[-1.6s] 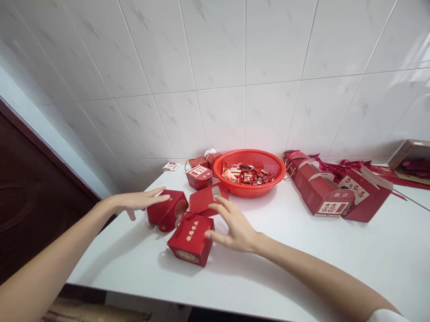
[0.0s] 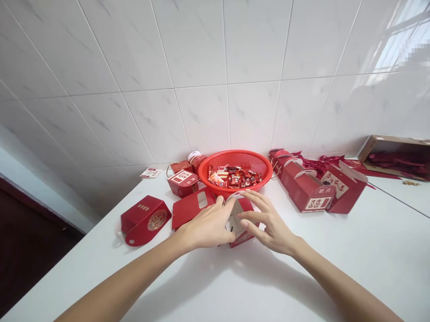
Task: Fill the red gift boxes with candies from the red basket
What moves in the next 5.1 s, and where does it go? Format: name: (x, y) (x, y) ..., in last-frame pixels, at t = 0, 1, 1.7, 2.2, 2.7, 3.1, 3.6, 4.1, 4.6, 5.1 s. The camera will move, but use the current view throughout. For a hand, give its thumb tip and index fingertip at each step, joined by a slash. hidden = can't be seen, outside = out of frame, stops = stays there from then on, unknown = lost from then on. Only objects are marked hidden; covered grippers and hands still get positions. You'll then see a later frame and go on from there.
handful of red wrapped candies: hidden hidden hidden (236, 177) (236, 169) (236, 168) (236, 168) (239, 169) (240, 166) (241, 165)
left hand: (234, 234)/(238, 206) (226, 218)/(222, 201) unknown
right hand: (243, 223)/(237, 219) (257, 212)/(253, 197) (240, 172)/(240, 168) (239, 185)/(233, 177) (238, 174)/(238, 170) (239, 176)/(239, 170) (236, 172)/(237, 167) (241, 173)/(240, 167) (241, 166)/(239, 164) (244, 170)/(240, 162)

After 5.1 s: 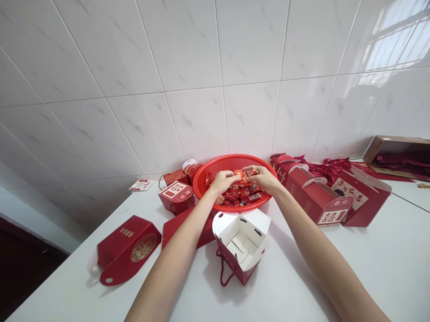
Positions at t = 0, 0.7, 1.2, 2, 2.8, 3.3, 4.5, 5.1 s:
handful of red wrapped candies: (243, 175) (244, 176) (251, 171) (251, 172) (250, 173) (251, 172) (247, 173) (243, 176)
left hand: (243, 178)/(236, 181) (246, 179)/(239, 172) (241, 190)/(243, 192) (236, 210)/(237, 200) (237, 208)/(240, 205) (239, 203)/(237, 201) (241, 172)/(236, 168) (230, 171)/(231, 168)
right hand: (246, 180)/(241, 171) (240, 170)/(240, 172) (243, 172)/(248, 169) (243, 172)/(247, 170) (242, 173)/(247, 172) (243, 171)/(246, 171) (242, 175)/(245, 168) (239, 180)/(241, 173)

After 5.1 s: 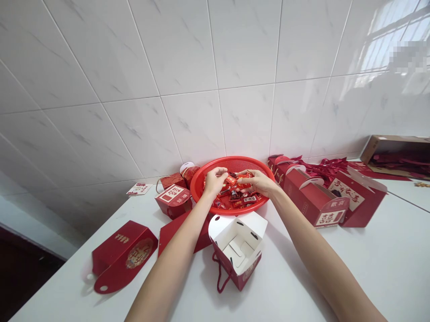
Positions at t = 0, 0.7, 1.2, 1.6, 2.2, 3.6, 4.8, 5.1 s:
handful of red wrapped candies: (240, 179) (248, 170) (247, 170) (246, 171) (241, 175) (240, 175) (234, 178) (233, 179)
left hand: (227, 173)/(228, 171) (242, 205)/(246, 200) (238, 209)/(239, 210) (230, 177)/(231, 184) (230, 170)/(234, 173) (240, 177)/(234, 175) (227, 187)/(226, 174) (225, 186)/(229, 179)
right hand: (235, 182)/(238, 176) (243, 169)/(249, 168) (242, 170)/(248, 168) (243, 170)/(245, 168) (239, 176)/(243, 171) (241, 175)/(242, 170) (238, 175)/(240, 170) (235, 178)/(237, 175)

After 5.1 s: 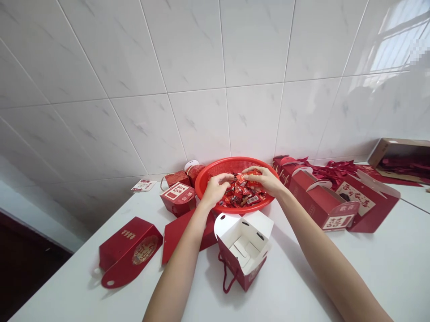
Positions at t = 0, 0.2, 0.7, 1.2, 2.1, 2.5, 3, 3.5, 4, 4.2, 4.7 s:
handful of red wrapped candies: (239, 179) (241, 180) (237, 176) (240, 179) (239, 179) (254, 173) (254, 173) (252, 174) (246, 176) (246, 174) (242, 208)
left hand: (231, 185)/(235, 178) (242, 185)/(240, 180) (238, 180)/(235, 177) (239, 184)/(235, 177) (240, 186)/(235, 176) (235, 205)/(238, 200) (227, 194)/(232, 190) (228, 186)/(232, 178) (229, 183)/(232, 176) (229, 176)/(230, 170) (238, 208)/(241, 200)
right hand: (242, 178)/(243, 175) (240, 180)/(240, 177) (240, 173)/(241, 178) (243, 169)/(244, 172) (235, 181)/(236, 179) (245, 171)/(250, 171) (246, 172)/(250, 171) (244, 174)/(248, 173) (244, 175)/(248, 173) (244, 175)/(248, 172) (243, 209)/(240, 207)

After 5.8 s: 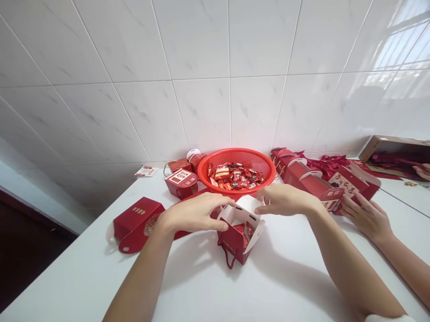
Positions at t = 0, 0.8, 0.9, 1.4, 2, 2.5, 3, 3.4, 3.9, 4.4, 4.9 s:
red gift box with cord handle: (240, 234) (233, 238) (234, 238) (240, 238) (335, 238) (335, 223) (343, 222) stops
red gift box with oval window: (187, 228) (187, 228) (187, 228) (187, 228) (187, 228) (187, 228) (191, 224) (204, 228) (231, 238) (235, 236) (243, 250)
left hand: (227, 226)/(237, 210) (232, 222)/(219, 225) (234, 219)/(219, 226) (242, 231)/(231, 228) (273, 253)/(274, 233) (267, 255)/(269, 236) (202, 201)/(198, 199) (218, 226)/(220, 214) (217, 226)/(210, 219) (231, 236)/(221, 233) (242, 248)/(236, 241)
right hand: (255, 212)/(262, 209) (239, 244)/(248, 224) (240, 243)/(250, 222) (238, 246)/(245, 222) (334, 235)/(345, 220) (333, 217)/(357, 211) (297, 217)/(303, 197) (232, 238)/(231, 211) (234, 226)/(239, 210) (244, 262)/(267, 267) (264, 247)/(271, 258)

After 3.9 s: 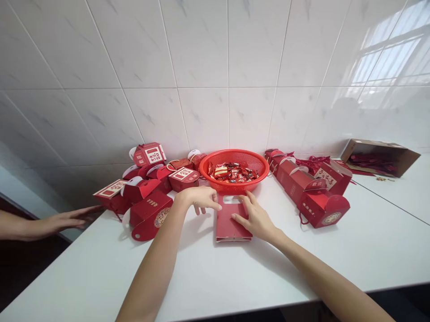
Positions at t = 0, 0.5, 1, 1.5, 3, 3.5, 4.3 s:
red gift box with oval window: (232, 219) (236, 220) (244, 226) (242, 205) (228, 199) (233, 193) (233, 193)
left hand: (220, 210)/(214, 207) (232, 219)/(223, 218) (242, 224)/(237, 220) (238, 198)/(246, 173) (222, 175)/(221, 179) (230, 174)/(229, 176) (230, 184)/(234, 182)
right hand: (234, 212)/(238, 199) (244, 242)/(263, 244) (260, 224)/(266, 233) (252, 191)/(251, 180) (241, 185)/(236, 178) (241, 165)/(241, 163) (242, 164)/(241, 161)

